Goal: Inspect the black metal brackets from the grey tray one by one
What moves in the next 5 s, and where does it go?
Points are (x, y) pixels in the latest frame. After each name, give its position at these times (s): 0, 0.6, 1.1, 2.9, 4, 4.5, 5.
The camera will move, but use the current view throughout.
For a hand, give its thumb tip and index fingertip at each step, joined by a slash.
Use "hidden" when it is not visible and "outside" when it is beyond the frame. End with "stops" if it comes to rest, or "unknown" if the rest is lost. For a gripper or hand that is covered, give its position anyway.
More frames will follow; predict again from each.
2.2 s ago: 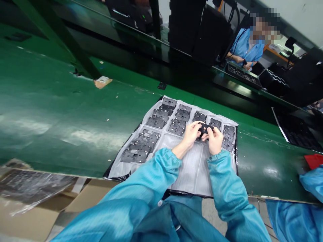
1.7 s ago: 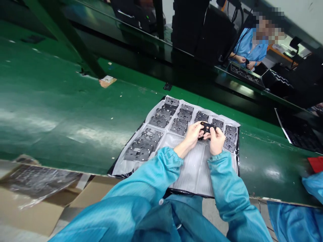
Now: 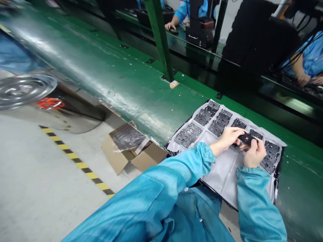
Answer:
black metal bracket: (247, 139) (194, 135) (178, 150) hidden (178, 149) stops
black metal bracket: (219, 95) (219, 95) (219, 95) (252, 105) (254, 143) (253, 144) (252, 144)
left hand: (243, 133)/(248, 134) (194, 133)/(196, 127) (177, 147)/(181, 145) (246, 110)/(243, 108) (257, 147)/(255, 148) stops
right hand: (254, 140)/(251, 139) (242, 140)/(235, 141) (233, 140)/(231, 144) (239, 143)/(237, 145) (260, 143)/(255, 144) stops

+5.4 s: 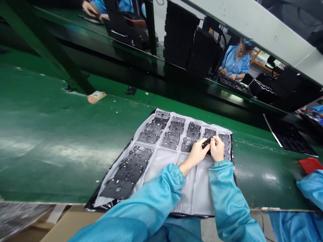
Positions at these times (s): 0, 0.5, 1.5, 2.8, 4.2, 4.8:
left hand: (211, 144)/(212, 143) (211, 145)/(212, 144) (212, 144)/(210, 138) (211, 143)/(211, 141) (201, 135)/(202, 131) (200, 132)/(203, 132)
right hand: (213, 139)/(211, 141) (214, 139)/(210, 140) (247, 135)/(245, 134) (214, 137)/(213, 138) (209, 137)/(210, 138) (209, 137)/(209, 139)

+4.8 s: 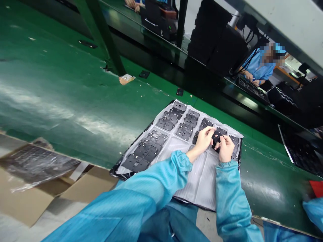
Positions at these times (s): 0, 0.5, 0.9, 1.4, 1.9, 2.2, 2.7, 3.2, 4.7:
black metal bracket: (135, 163) (135, 163) (135, 163) (135, 163) (135, 163) (139, 162) (142, 154) (144, 157) hidden
black metal bracket: (217, 136) (217, 138) (218, 135) (216, 135) (214, 135) (213, 136) (211, 136) (211, 138) (144, 159)
left hand: (215, 130)/(217, 130) (214, 131)/(216, 131) (214, 129)/(216, 126) (150, 175)/(154, 174) (130, 169)/(137, 152) (132, 165)/(143, 151) (138, 161)/(143, 147) (138, 157)/(146, 144) (132, 159)/(142, 160)
right hand: (221, 137)/(221, 138) (221, 137)/(221, 138) (223, 136)/(224, 135) (221, 135)/(222, 134) (219, 135)/(220, 135) (219, 135)/(219, 135) (218, 135)/(218, 135) (216, 136)/(216, 135) (199, 147)/(196, 147)

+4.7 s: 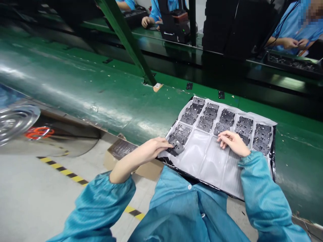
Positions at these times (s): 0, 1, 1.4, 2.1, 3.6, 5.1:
left hand: (167, 146)/(174, 148) (178, 154)/(176, 145) (177, 156)/(179, 141) (178, 156)/(179, 143) (176, 144)/(182, 139) unknown
right hand: (221, 137)/(219, 137) (220, 137)/(218, 138) (219, 138)/(218, 137) (218, 140)/(217, 138) (218, 140)/(217, 138) (217, 143)/(216, 141)

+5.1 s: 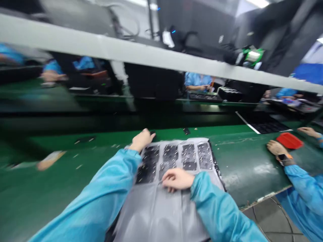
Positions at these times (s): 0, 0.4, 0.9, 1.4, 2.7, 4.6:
black metal bracket: hidden hidden (181, 130) (193, 153) (189, 153) (188, 153)
right hand: (162, 187)/(163, 183) (166, 187)/(165, 186) (182, 160)/(182, 158) (199, 145)/(195, 147) (198, 147)/(195, 146) (191, 152)/(193, 153)

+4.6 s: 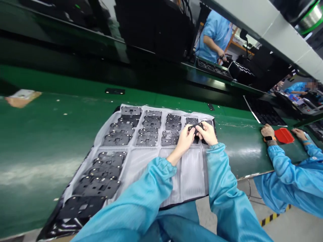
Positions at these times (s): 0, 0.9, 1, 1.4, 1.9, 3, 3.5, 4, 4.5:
black metal bracket: (196, 128) (191, 128) (191, 128) (192, 128) (193, 127) (193, 127) (194, 128) (192, 129) (193, 140)
right hand: (197, 127)/(198, 128) (193, 126)/(196, 127) (192, 126)/(196, 127) (194, 125)/(196, 127) (195, 125)/(197, 127) (199, 124)/(196, 123) (200, 124)/(197, 124) (198, 123)/(195, 124) (192, 121)/(192, 125)

